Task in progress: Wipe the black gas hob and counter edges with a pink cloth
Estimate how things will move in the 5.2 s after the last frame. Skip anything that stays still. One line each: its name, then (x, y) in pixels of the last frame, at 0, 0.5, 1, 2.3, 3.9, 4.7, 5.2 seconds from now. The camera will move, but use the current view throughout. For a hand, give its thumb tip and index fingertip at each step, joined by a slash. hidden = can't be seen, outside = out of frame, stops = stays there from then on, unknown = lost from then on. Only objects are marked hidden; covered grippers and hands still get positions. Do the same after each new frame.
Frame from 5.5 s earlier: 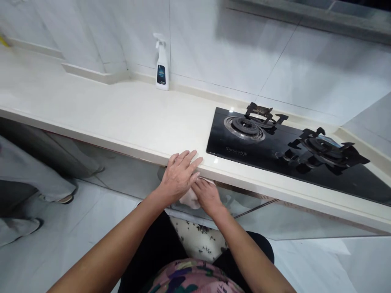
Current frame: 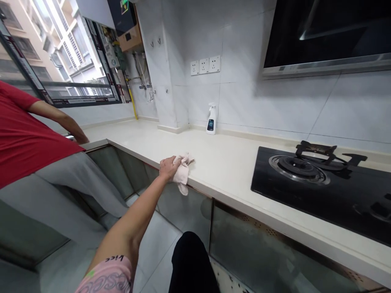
pink cloth: (181, 173) (216, 190) (313, 232) outside outside hidden outside
left hand: (180, 159)/(178, 161) (216, 181)/(213, 180) (336, 240)/(309, 222) (301, 203)/(297, 200) (286, 201)/(292, 197) (296, 204)/(294, 197) (297, 205)/(293, 197)

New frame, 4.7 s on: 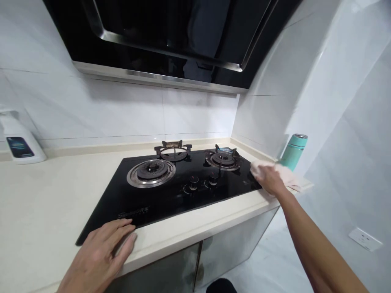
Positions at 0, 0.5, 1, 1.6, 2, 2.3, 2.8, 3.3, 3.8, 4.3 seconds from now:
pink cloth: (278, 176) (262, 178) (246, 181) (241, 189) (226, 178) (230, 194) (210, 201) (234, 211) (225, 179) (195, 176)
left hand: (133, 241)/(136, 229) (136, 241)/(135, 229) (135, 240)/(136, 230) (134, 238)/(136, 229) (132, 238)/(135, 231) (132, 237)/(136, 231) (130, 239)/(135, 233) (130, 242)/(135, 239) stops
right hand: (259, 172)/(260, 165) (252, 169)/(254, 168) (238, 176)/(245, 175) (237, 181)/(243, 183) (219, 172)/(220, 167) (225, 183)/(226, 180) (204, 188)/(210, 189) (228, 197)/(232, 199) (216, 171)/(217, 170) (192, 178)/(194, 175)

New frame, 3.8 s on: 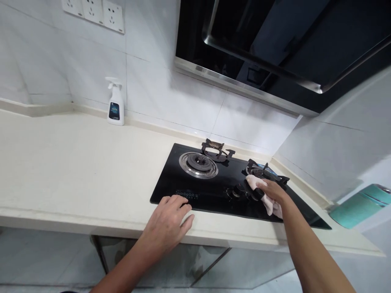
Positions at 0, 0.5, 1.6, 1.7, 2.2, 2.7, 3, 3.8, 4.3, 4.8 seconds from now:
pink cloth: (264, 195) (236, 180) (215, 202) (230, 210) (250, 181) (258, 209) (288, 215) (196, 198) (210, 213) (220, 171)
left hand: (190, 213)/(191, 214) (189, 212)/(192, 212) (188, 212)/(190, 209) (188, 212)/(190, 209) (187, 211)/(190, 211) (188, 212)/(190, 212) (188, 213)/(190, 213) (188, 213)/(192, 198) (210, 226)/(214, 205) (232, 172)/(230, 161)
right hand: (257, 183)/(256, 183) (233, 181)/(235, 179) (218, 215)/(216, 198) (233, 225)/(230, 208) (249, 171)/(250, 172) (264, 197)/(257, 193) (298, 205)/(301, 202) (192, 193)/(192, 184) (246, 212)/(241, 211) (249, 210)/(243, 212)

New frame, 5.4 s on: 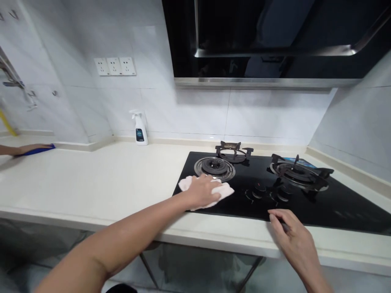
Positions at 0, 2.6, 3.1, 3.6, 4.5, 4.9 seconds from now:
pink cloth: (209, 192) (188, 167) (190, 156) (185, 185) (216, 194) (232, 199)
left hand: (221, 195)/(222, 185) (194, 163)/(191, 159) (198, 153)/(197, 151) (195, 188)/(195, 180) unknown

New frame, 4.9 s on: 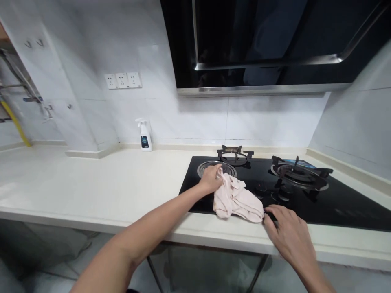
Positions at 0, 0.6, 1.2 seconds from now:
pink cloth: (235, 199) (238, 208) (153, 207)
left hand: (226, 181)/(226, 170) (251, 213)/(245, 198) (158, 210)/(155, 192)
right hand: (268, 217)/(265, 212) (272, 222)/(269, 216) (256, 226)/(255, 219)

